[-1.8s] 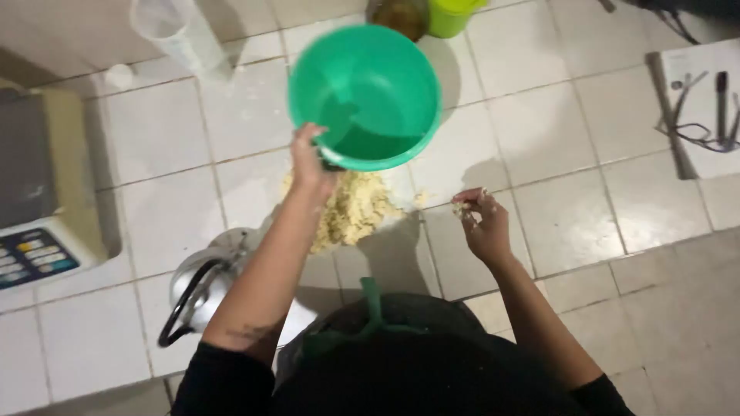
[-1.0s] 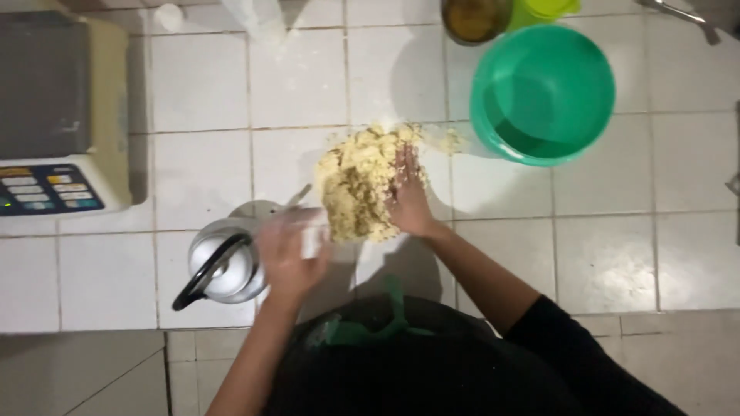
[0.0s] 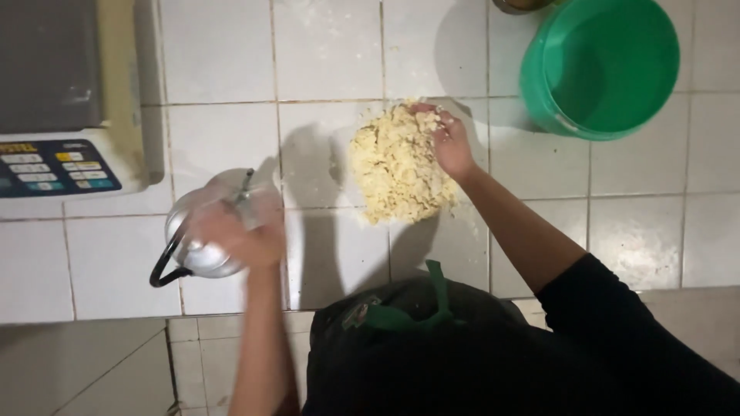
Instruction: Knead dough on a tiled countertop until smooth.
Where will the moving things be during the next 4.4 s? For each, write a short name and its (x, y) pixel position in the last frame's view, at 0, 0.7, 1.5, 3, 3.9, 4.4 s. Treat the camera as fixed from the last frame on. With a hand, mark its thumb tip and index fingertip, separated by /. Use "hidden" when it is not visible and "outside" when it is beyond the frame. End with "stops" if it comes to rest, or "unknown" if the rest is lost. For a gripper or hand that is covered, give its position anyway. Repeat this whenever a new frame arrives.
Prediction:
pale yellow dough: (400, 163) (407, 164) (417, 176) (408, 198) (411, 209) (405, 185)
left hand: (260, 189)/(220, 184) (385, 106)/(375, 73) (395, 162)/(386, 133) (403, 183)/(388, 142) (390, 158)/(376, 132) (381, 126)/(376, 143)
right hand: (433, 123)/(414, 108) (409, 110)/(417, 73) (401, 161)/(405, 136) (402, 171)/(406, 142) (414, 169)/(414, 145) (405, 126)/(413, 133)

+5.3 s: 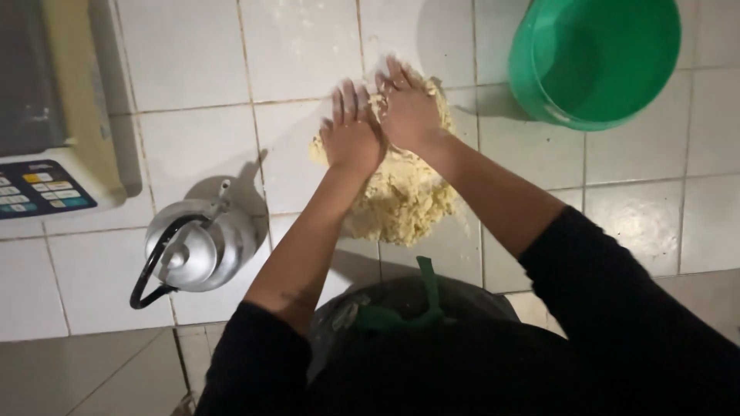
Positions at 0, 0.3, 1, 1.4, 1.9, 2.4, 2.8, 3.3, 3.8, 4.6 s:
pale yellow dough: (395, 168) (393, 188) (394, 179) (397, 178) (399, 173) (381, 142) (396, 166) stops
left hand: (373, 122)/(359, 88) (376, 135)/(365, 153) (371, 146)/(358, 103) (372, 166)/(361, 136) (403, 243)/(344, 176) (403, 187)/(353, 157) (483, 157)/(443, 97) (398, 109)/(418, 134) (422, 124)/(426, 126) (456, 116)/(418, 90)
right hand: (380, 103)/(381, 66) (398, 143)/(405, 140) (386, 149)/(389, 109) (433, 107)/(418, 82) (408, 207)/(435, 174) (464, 101)/(430, 66) (445, 104)/(383, 110) (427, 123)/(416, 123) (471, 91)/(427, 70) (458, 83)/(416, 75)

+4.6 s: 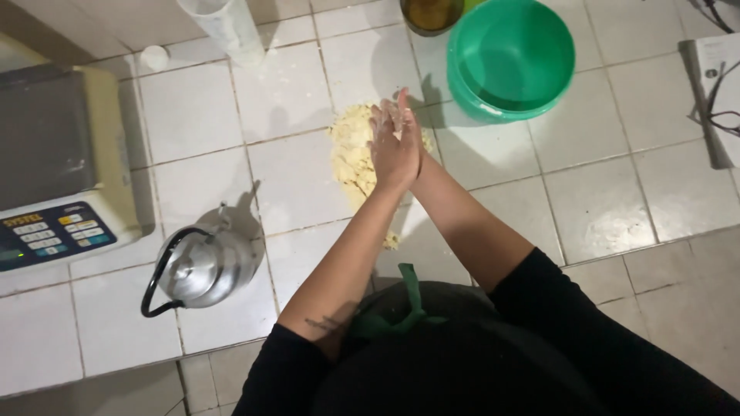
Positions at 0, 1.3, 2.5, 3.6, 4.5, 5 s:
left hand: (410, 114)/(380, 103) (376, 123)/(384, 132) (460, 153)/(415, 89) (345, 109)/(372, 117) (346, 104)/(337, 94) (372, 148)/(382, 136)
right hand: (410, 93)/(379, 98) (392, 105)/(361, 117) (432, 105)/(374, 94) (377, 136)/(362, 131) (396, 107)/(339, 104) (411, 98)/(394, 78)

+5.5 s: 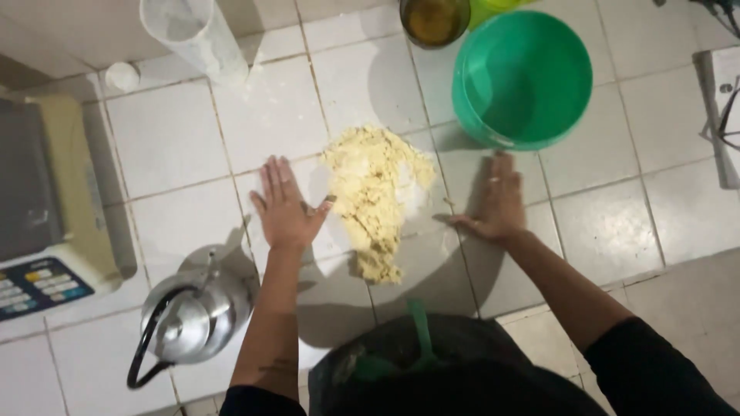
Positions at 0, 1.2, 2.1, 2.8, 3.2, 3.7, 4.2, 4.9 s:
pale yellow dough: (373, 191) (365, 185) (369, 206) (372, 187) (373, 212) (374, 175) (368, 196) (373, 204)
left hand: (333, 200)/(276, 159) (358, 128)/(358, 102) (360, 132)/(361, 129) (348, 125)/(328, 94) (358, 170)/(357, 178) (363, 158)/(346, 117) (357, 159)/(352, 154) (364, 168)/(348, 137)
right hand: (454, 216)/(494, 158) (370, 136)/(360, 107) (361, 126)/(375, 147) (352, 123)/(364, 92) (352, 157)/(363, 169) (363, 155)/(359, 135) (341, 139)/(369, 165) (362, 166)/(364, 138)

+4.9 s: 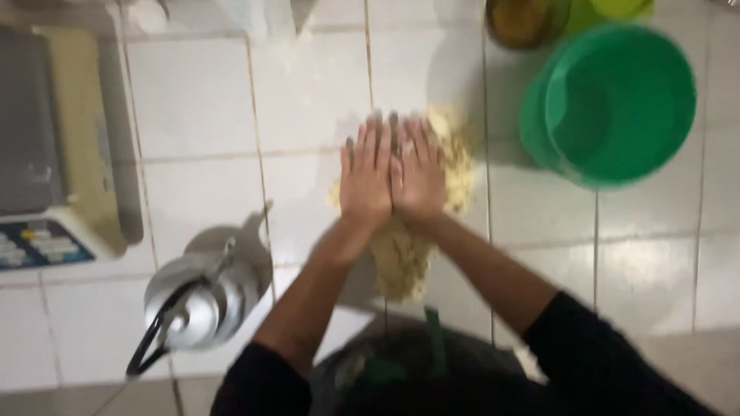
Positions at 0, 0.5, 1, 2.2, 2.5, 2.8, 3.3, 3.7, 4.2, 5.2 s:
pale yellow dough: (405, 206) (397, 169) (400, 191) (404, 195) (406, 213) (417, 149) (415, 169) (413, 221) (402, 217) (396, 204)
left hand: (396, 156)/(384, 119) (393, 138)/(366, 95) (374, 123)/(366, 118) (395, 151)/(400, 116) (389, 191)/(397, 153) (406, 89)/(407, 58) (419, 86)/(417, 48) (410, 161)/(407, 125) (403, 189)/(394, 140) (397, 285)/(396, 196)
right hand: (394, 154)/(401, 121) (408, 133)/(400, 106) (399, 109)/(391, 106) (404, 152)/(392, 113) (420, 201)/(410, 163) (433, 94)/(430, 57) (427, 91)/(438, 53) (434, 161)/(429, 134) (419, 170)/(417, 138) (403, 262)/(414, 200)

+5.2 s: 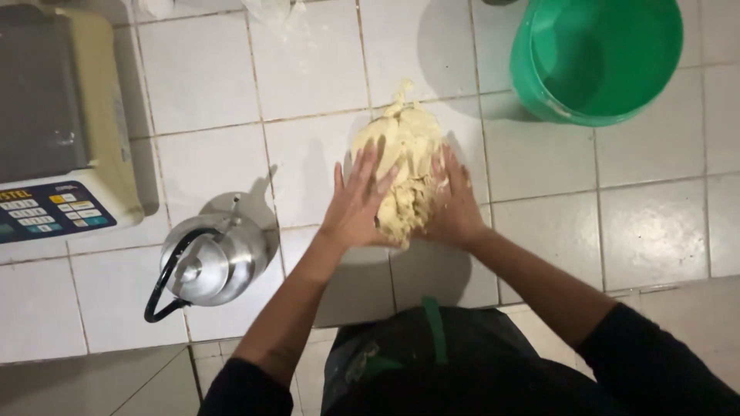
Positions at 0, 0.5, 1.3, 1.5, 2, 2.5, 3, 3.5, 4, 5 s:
pale yellow dough: (398, 171) (403, 136) (404, 158) (407, 171) (408, 198) (401, 162) (409, 209) (411, 206) (403, 171) (404, 186)
left hand: (401, 252)/(397, 162) (417, 164)/(392, 82) (393, 122)/(385, 119) (390, 117)/(385, 129) (404, 191)/(397, 190) (391, 119)/(374, 85) (396, 165)/(387, 168) (409, 180)/(396, 143) (388, 122)/(381, 137) (405, 175)/(392, 144)
right hand: (407, 230)/(415, 166) (383, 123)/(395, 84) (368, 85)/(387, 102) (373, 96)/(392, 119) (404, 179)/(409, 182) (386, 117)/(388, 85) (393, 154)/(410, 171) (416, 178)/(415, 153) (401, 113)/(401, 111) (407, 173)/(403, 145)

